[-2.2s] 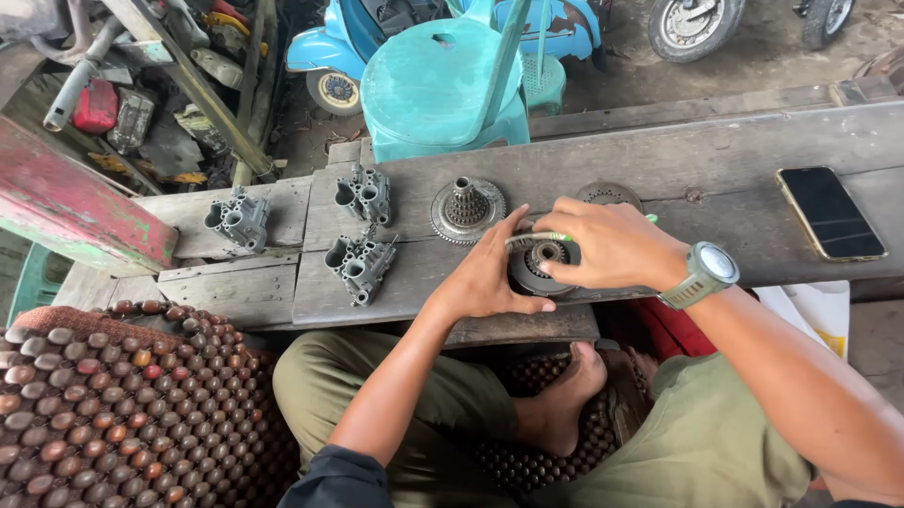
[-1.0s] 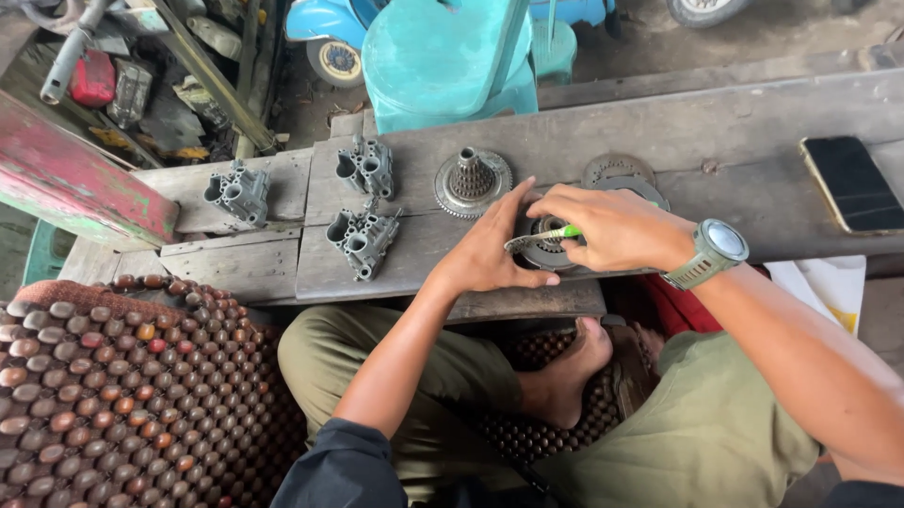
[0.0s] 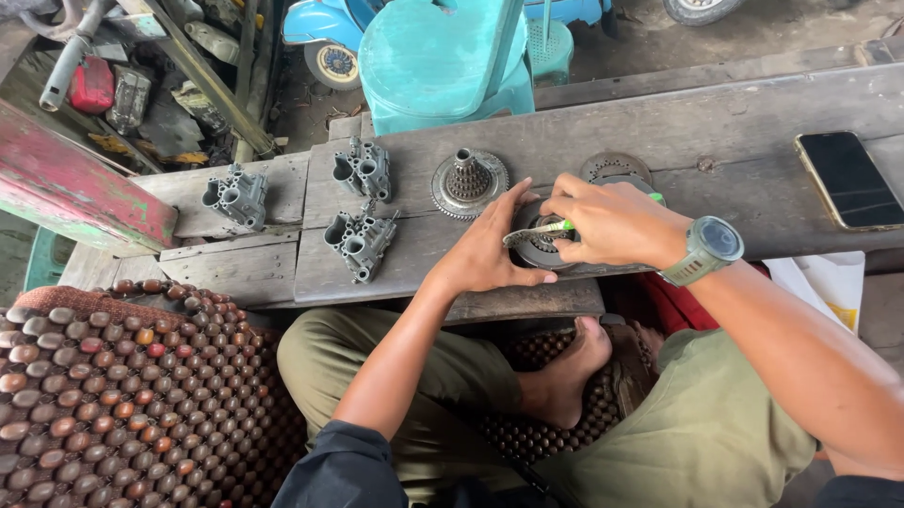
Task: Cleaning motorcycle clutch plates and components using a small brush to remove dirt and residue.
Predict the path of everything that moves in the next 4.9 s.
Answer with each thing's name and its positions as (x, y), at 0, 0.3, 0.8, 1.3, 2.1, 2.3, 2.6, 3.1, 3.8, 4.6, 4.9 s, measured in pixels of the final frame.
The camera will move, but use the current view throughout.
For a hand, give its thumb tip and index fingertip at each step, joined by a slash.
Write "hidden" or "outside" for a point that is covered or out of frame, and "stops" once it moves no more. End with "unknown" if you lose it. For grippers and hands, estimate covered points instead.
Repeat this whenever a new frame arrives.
green and white toothbrush: (568, 224) (574, 217) (566, 218) (569, 217) (642, 178) (650, 172) (660, 168) (666, 169) (774, 169) (763, 191) (758, 194)
smooth steel clutch ring plate: (626, 186) (626, 186) (626, 186) (626, 186) (626, 186) (626, 186) (626, 186) (649, 193) (697, 206) (645, 253) (637, 260)
left hand: (546, 287)/(528, 179) (547, 286)/(528, 179) (545, 285)/(528, 178) (547, 285)/(530, 179) (571, 251)/(557, 186) (599, 260)/(586, 195) (652, 240)/(623, 178) (641, 239)/(618, 181) (724, 265)/(689, 137) (596, 229)/(691, 211) (566, 236)/(683, 228)
right hand: (560, 242)/(561, 219) (558, 251)/(554, 211) (551, 243)/(558, 217) (553, 239)/(557, 215) (644, 189)/(654, 182) (647, 184)/(668, 181) (642, 192)/(662, 193) (648, 189)/(662, 192) (723, 165)/(717, 163) (760, 204)/(743, 176) (752, 213)/(754, 175)

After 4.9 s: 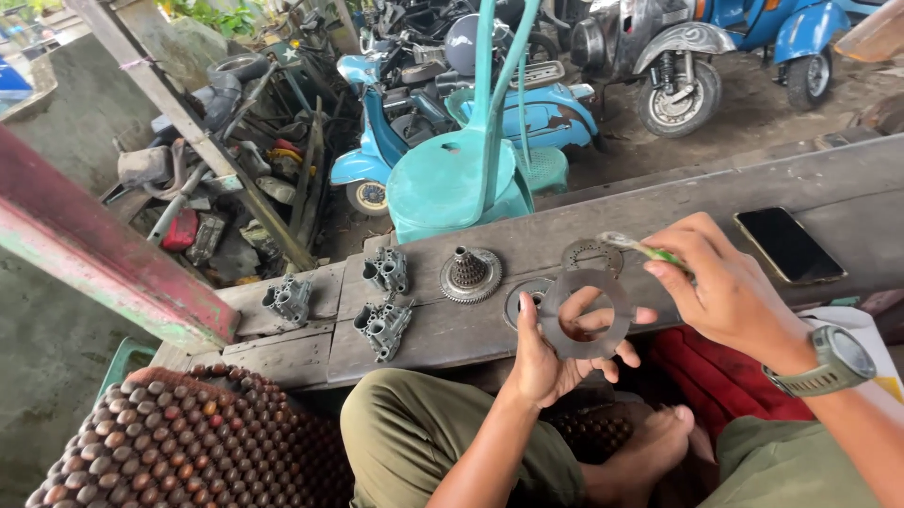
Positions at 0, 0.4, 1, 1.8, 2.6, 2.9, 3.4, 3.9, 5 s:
green and white toothbrush: (658, 254) (662, 252) (670, 243) (664, 249) (641, 254) (616, 277) (605, 275) (590, 289) (600, 280)
smooth steel clutch ring plate: (586, 313) (590, 319) (590, 317) (583, 324) (563, 331) (563, 325) (559, 334) (553, 346) (554, 355)
left hand: (525, 297)/(613, 284) (521, 303)/(609, 261) (540, 298)/(613, 260) (564, 311)/(605, 265) (507, 316)/(586, 274) (515, 321)/(626, 315) (510, 329)/(613, 328) (493, 329)/(610, 347) (502, 334)/(591, 320)
right hand: (658, 268)/(652, 241) (665, 264)/(651, 237) (673, 252)/(663, 233) (664, 256)/(658, 240) (648, 259)/(637, 247) (630, 281)/(615, 267) (614, 279)/(611, 268) (597, 291)/(593, 280) (607, 279)/(603, 274)

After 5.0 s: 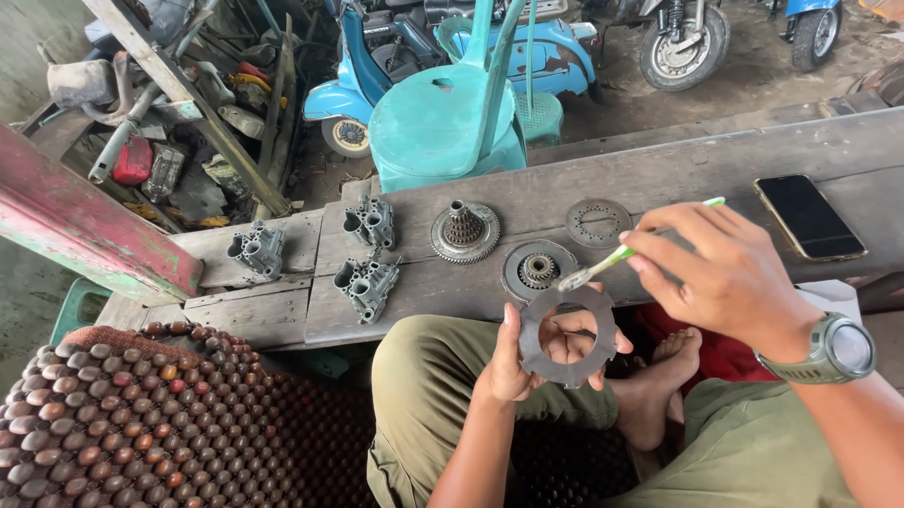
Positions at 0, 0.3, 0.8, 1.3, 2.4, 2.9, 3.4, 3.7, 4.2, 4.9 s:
green and white toothbrush: (624, 251) (629, 253) (622, 267) (620, 266) (628, 261) (634, 260) (622, 269) (620, 273) (620, 272) (620, 266)
left hand: (508, 306)/(606, 293) (507, 307)/(612, 302) (506, 304)/(612, 296) (503, 303)/(613, 296) (518, 310)/(612, 288) (517, 310)/(603, 279) (526, 318)/(603, 278) (510, 321)/(599, 276) (509, 308)/(600, 276) (502, 311)/(606, 287)
right hand: (633, 250)/(629, 243) (637, 252)/(631, 244) (630, 272)/(624, 259) (631, 269)/(623, 258) (632, 263)/(628, 252) (639, 261)/(635, 250) (637, 270)/(625, 257) (632, 276)/(625, 260) (643, 273)/(622, 257) (647, 263)/(623, 251)

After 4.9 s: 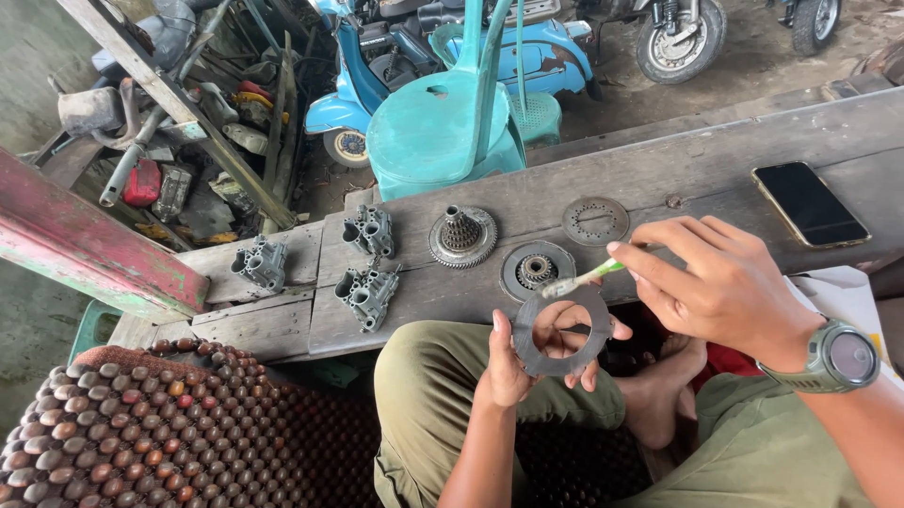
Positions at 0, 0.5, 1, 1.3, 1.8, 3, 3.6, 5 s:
left hand: (498, 315)/(604, 286) (508, 312)/(607, 292) (492, 309)/(612, 333) (508, 310)/(616, 343) (518, 321)/(600, 276) (521, 338)/(603, 283) (527, 332)/(613, 305) (518, 308)/(611, 285)

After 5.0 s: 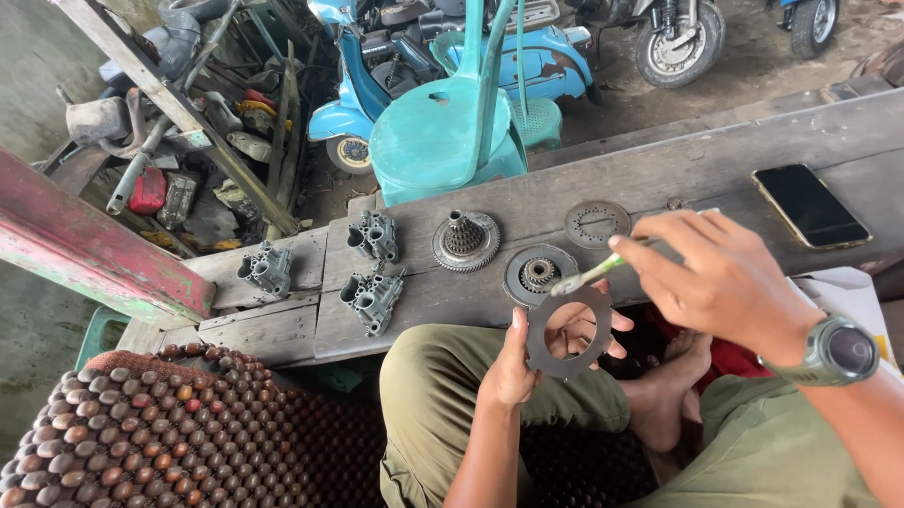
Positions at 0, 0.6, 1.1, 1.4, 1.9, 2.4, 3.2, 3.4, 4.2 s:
green and white toothbrush: (619, 258) (624, 258) (607, 280) (602, 285) (628, 249) (606, 291) (624, 281) (627, 276) (618, 272)
smooth steel clutch ring plate: (569, 330) (573, 329) (575, 329) (574, 329) (571, 332) (573, 339) (569, 327) (569, 319) (555, 312)
left hand: (519, 309)/(611, 287) (525, 308)/(614, 288) (525, 305)/(617, 323) (517, 301)/(619, 317) (501, 305)/(617, 302) (506, 293)/(601, 338) (522, 308)/(597, 287) (516, 318)/(586, 283) (488, 299)/(574, 261)
right hand: (649, 256)/(622, 244) (658, 253)/(625, 244) (645, 284)/(603, 270) (637, 287)/(602, 274) (657, 247)/(632, 232) (598, 312)/(599, 295) (610, 294)/(643, 302) (614, 289)/(638, 299) (625, 287)/(628, 263)

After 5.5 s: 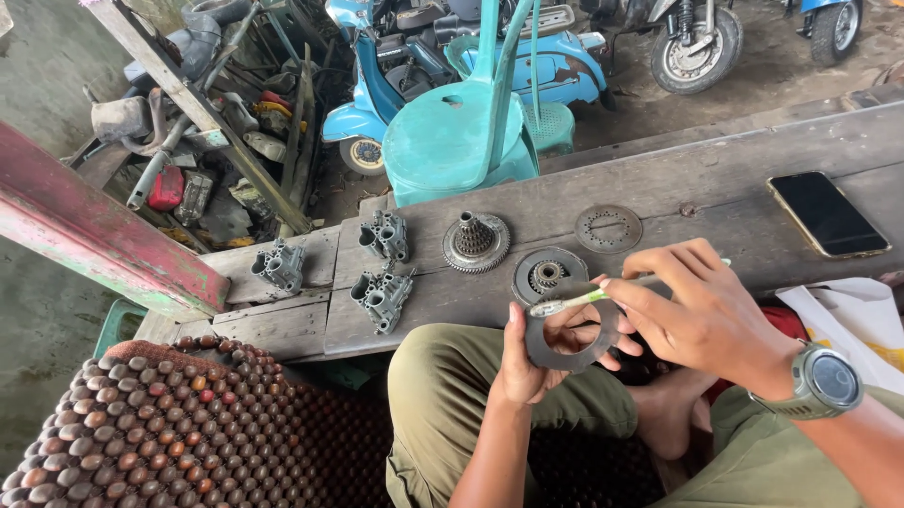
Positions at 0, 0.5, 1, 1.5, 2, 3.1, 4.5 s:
green and white toothbrush: (609, 291) (627, 272) (612, 293) (617, 290) (612, 293) (623, 283) (621, 288)
left hand: (513, 307)/(610, 284) (517, 311)/(618, 292) (515, 307)/(624, 313) (515, 308)/(625, 326) (516, 307)/(625, 314) (517, 314)/(607, 284) (517, 306)/(626, 342)
right hand: (621, 297)/(610, 286) (658, 274)/(629, 266) (626, 305)/(608, 289) (640, 295)/(616, 284) (633, 302)/(610, 288) (650, 285)/(623, 276) (641, 293)/(619, 282)

